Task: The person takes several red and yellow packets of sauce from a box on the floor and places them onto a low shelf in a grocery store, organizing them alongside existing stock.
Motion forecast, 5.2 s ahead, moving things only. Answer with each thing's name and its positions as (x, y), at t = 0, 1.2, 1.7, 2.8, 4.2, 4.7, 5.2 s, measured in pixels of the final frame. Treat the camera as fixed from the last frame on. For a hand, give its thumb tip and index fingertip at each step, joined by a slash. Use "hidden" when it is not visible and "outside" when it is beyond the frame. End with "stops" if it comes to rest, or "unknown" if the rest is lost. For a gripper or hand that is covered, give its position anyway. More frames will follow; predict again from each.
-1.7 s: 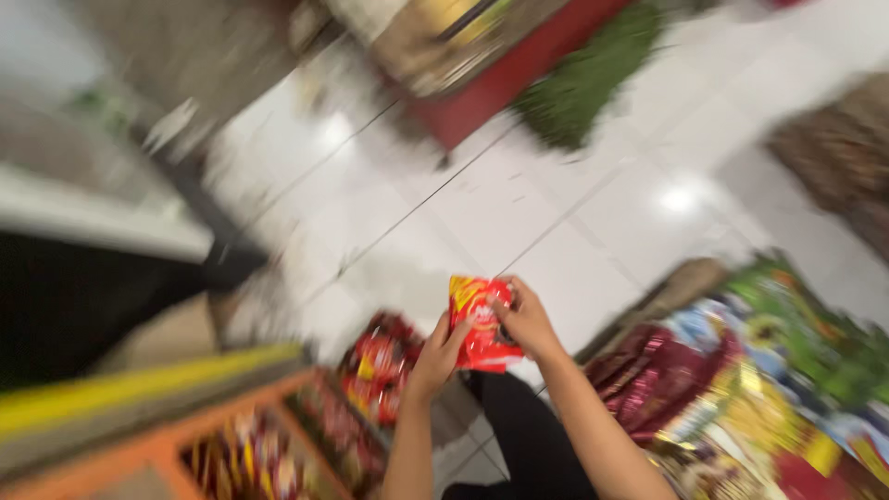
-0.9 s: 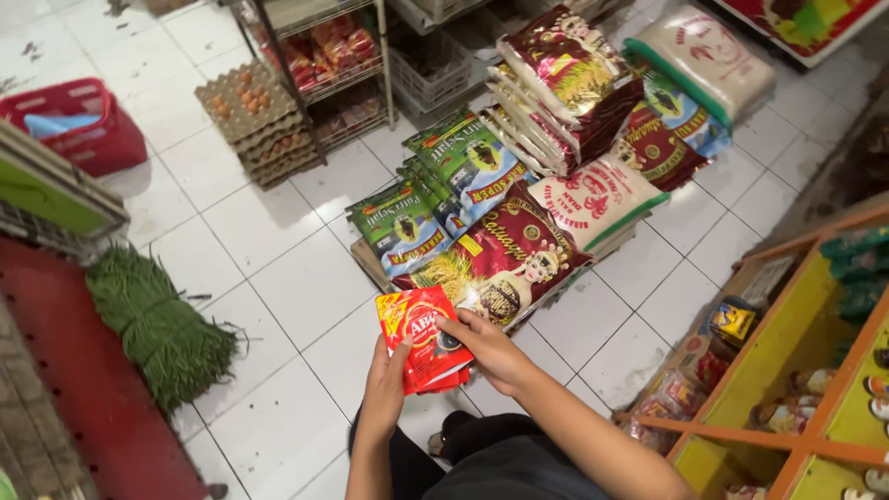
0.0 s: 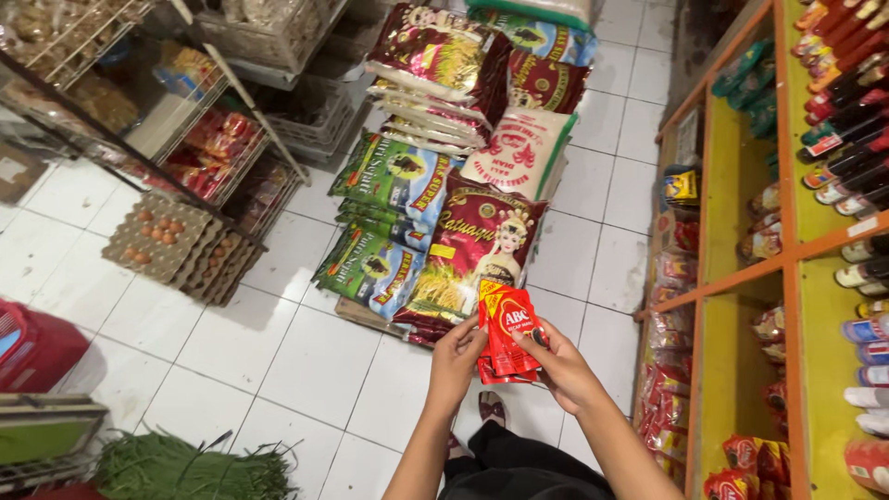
small red ABC sauce pouch: (511, 329) (526, 276) (528, 268) (494, 236) (671, 477) (736, 491) (749, 468)
small red ABC sauce pouch: hidden (493, 258) (490, 269) (442, 240) (674, 429) (707, 435) (700, 429)
small red ABC sauce pouch: hidden hidden (484, 235) (421, 249) (652, 404) (701, 406) (702, 404)
left hand: (484, 330)/(488, 311) (479, 264)/(482, 250) (478, 265)/(475, 239) (433, 243)/(437, 234) (650, 431)/(659, 418) (692, 417)/(702, 407) (692, 413)/(704, 405)
right hand: (520, 334)/(513, 320) (525, 284)/(528, 269) (530, 276)/(530, 264) (495, 245)/(500, 229) (659, 486)/(669, 485) (723, 490)/(732, 493) (732, 469)/(760, 494)

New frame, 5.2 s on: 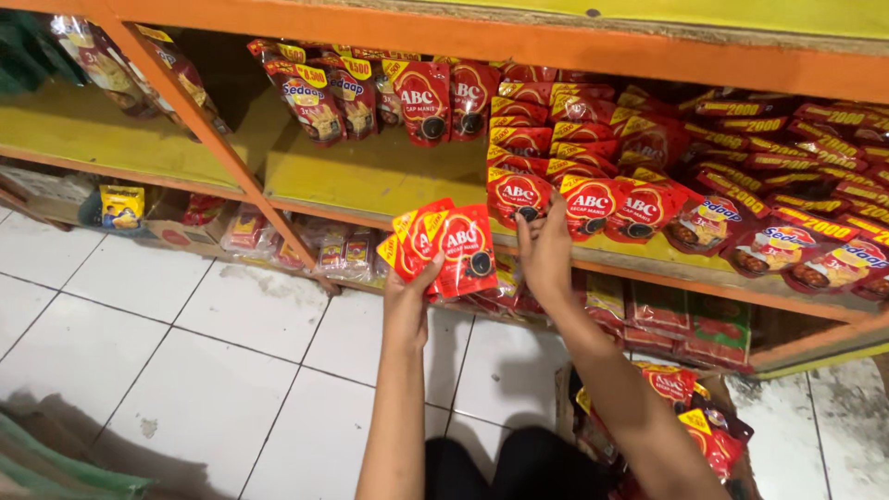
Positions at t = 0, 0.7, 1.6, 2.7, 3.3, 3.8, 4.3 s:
small red ABC sauce pouch: (464, 250) (458, 265) (459, 271) (498, 216) stops
small red ABC sauce pouch: (425, 240) (417, 254) (423, 263) (434, 271) (532, 279) (585, 218) (572, 214)
small red ABC sauce pouch: (399, 253) (392, 269) (401, 279) (399, 282) (496, 287) (487, 281) (484, 279)
left hand: (440, 256)/(427, 237) (434, 271)/(421, 250) (441, 280)/(428, 260) (432, 284)/(426, 268) (494, 280)/(508, 269) (456, 274)/(472, 261) (455, 270)/(472, 260)
right hand: (520, 218)/(551, 189) (531, 243)/(510, 197) (518, 253)/(496, 204) (504, 241)/(533, 209) (565, 294)/(565, 291) (595, 241)/(613, 228) (549, 243)/(619, 201)

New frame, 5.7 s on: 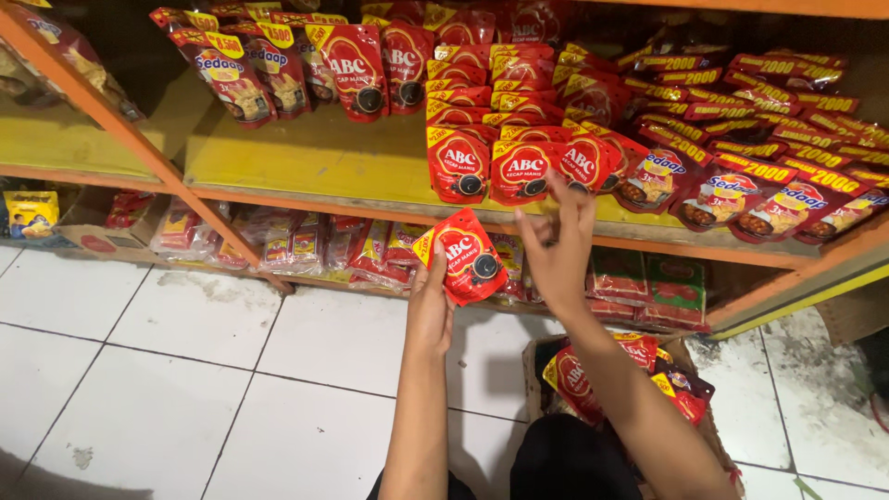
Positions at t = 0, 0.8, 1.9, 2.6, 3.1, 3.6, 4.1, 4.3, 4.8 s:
small red ABC sauce pouch: (526, 167) (545, 176) stops
small red ABC sauce pouch: (464, 257) (585, 180) (605, 186) stops
large red ABC sauce pouch: hidden hidden hidden (635, 359) (643, 371) (682, 384) (630, 371) (581, 323) (548, 302)
large red ABC sauce pouch: hidden hidden (669, 435) (669, 435) (669, 435) (669, 435) (669, 435) (669, 435) (634, 409)
left hand: (435, 246)/(452, 233) (518, 211)/(502, 170) (591, 357)/(606, 341) (583, 374)/(593, 363) (625, 386)/(627, 366) (632, 424)/(623, 370) (627, 382)/(619, 373) (579, 332)/(578, 325) (539, 305)/(544, 299)
right hand: (521, 217)/(551, 176) (582, 197)/(604, 196) (640, 366)/(630, 336) (670, 396)/(663, 374) (705, 425)/(691, 414) (718, 385)/(718, 376) (690, 357)/(678, 344) (668, 380)/(679, 368) (615, 382)/(606, 365)

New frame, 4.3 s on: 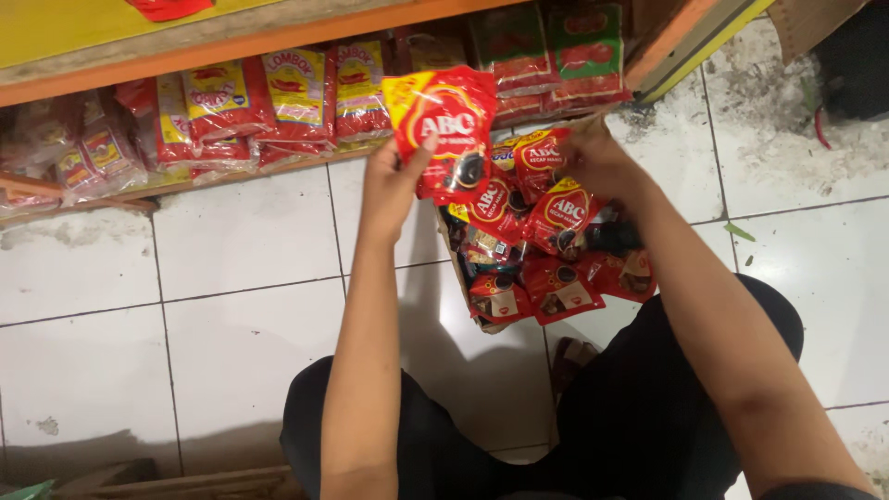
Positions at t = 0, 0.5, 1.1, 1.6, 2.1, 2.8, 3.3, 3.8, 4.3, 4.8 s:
large red ABC sauce pouch: (447, 133) (403, 118) (352, 103) (298, 120) (135, 109) (98, 33) outside outside outside outside
large red ABC sauce pouch: (563, 218) (525, 209) (490, 187) (466, 185) (294, 92) (267, 80) (183, 48) outside outside outside
left hand: (435, 138)/(438, 133) (381, 119)/(393, 114) (332, 109)/(340, 101) (279, 126)/(289, 118) (135, 132)/(138, 110) (86, 55)/(85, 38) outside outside outside outside
right hand: (560, 173)/(569, 158) (509, 190)/(499, 177) (501, 170)/(512, 139) (490, 181)/(499, 169) (316, 41)/(307, 28) (302, 30)/(285, 15) (234, 6)/outside outside outside outside

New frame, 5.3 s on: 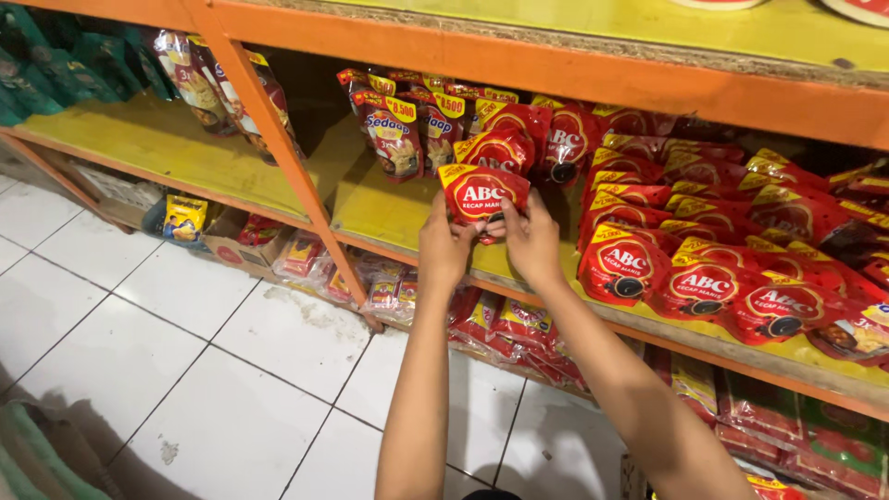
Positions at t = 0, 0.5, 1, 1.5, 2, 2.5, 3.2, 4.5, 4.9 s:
large red ABC sauce pouch: (483, 199) (491, 186) (465, 199) stops
large red ABC sauce pouch: hidden hidden (765, 498) outside outside outside outside (592, 311) (516, 237)
large red ABC sauce pouch: hidden hidden (706, 476) outside outside outside (693, 488) (467, 289) (445, 304)
left hand: (481, 224)/(458, 192) (486, 207)/(467, 184) (509, 254)/(472, 230) outside (659, 490)/(676, 467) (664, 477)/(661, 472) (688, 497)/(673, 474) (443, 269)/(436, 258) (420, 284)/(422, 275)
right hand: (504, 200)/(507, 188) (507, 201)/(519, 189) (537, 340)/(534, 294) outside/(838, 496) outside outside outside (630, 276)/(626, 289) (529, 242)/(575, 191)

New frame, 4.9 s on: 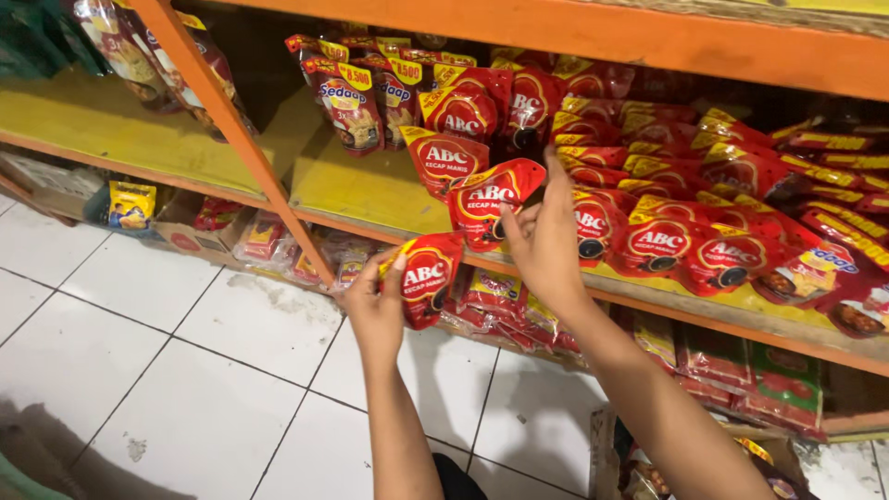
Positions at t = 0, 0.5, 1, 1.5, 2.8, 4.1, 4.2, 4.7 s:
large red ABC sauce pouch: (447, 161) (447, 161) (447, 161) (447, 161) (447, 161) (434, 160) (431, 157) (405, 168)
large red ABC sauce pouch: (493, 203) (469, 192) (493, 139) (486, 141) (517, 92) (517, 92) (517, 92) hidden
large red ABC sauce pouch: (425, 276) (418, 260) (415, 259) (431, 257) (512, 171) (506, 158) (505, 155) (482, 165)
left hand: (398, 258)/(399, 249) (394, 249)/(397, 240) (396, 247)/(401, 238) (410, 245)/(416, 234) (511, 243)/(498, 208) (447, 196)/(390, 136) (449, 194)/(387, 135) (520, 276)/(503, 249)
right hand: (506, 208)/(551, 152) (486, 164)/(482, 161) (501, 106)/(508, 110) (494, 116)/(487, 83) (519, 142)/(535, 136) (517, 133)/(527, 124) (520, 134)/(530, 108) (672, 300)/(667, 282)

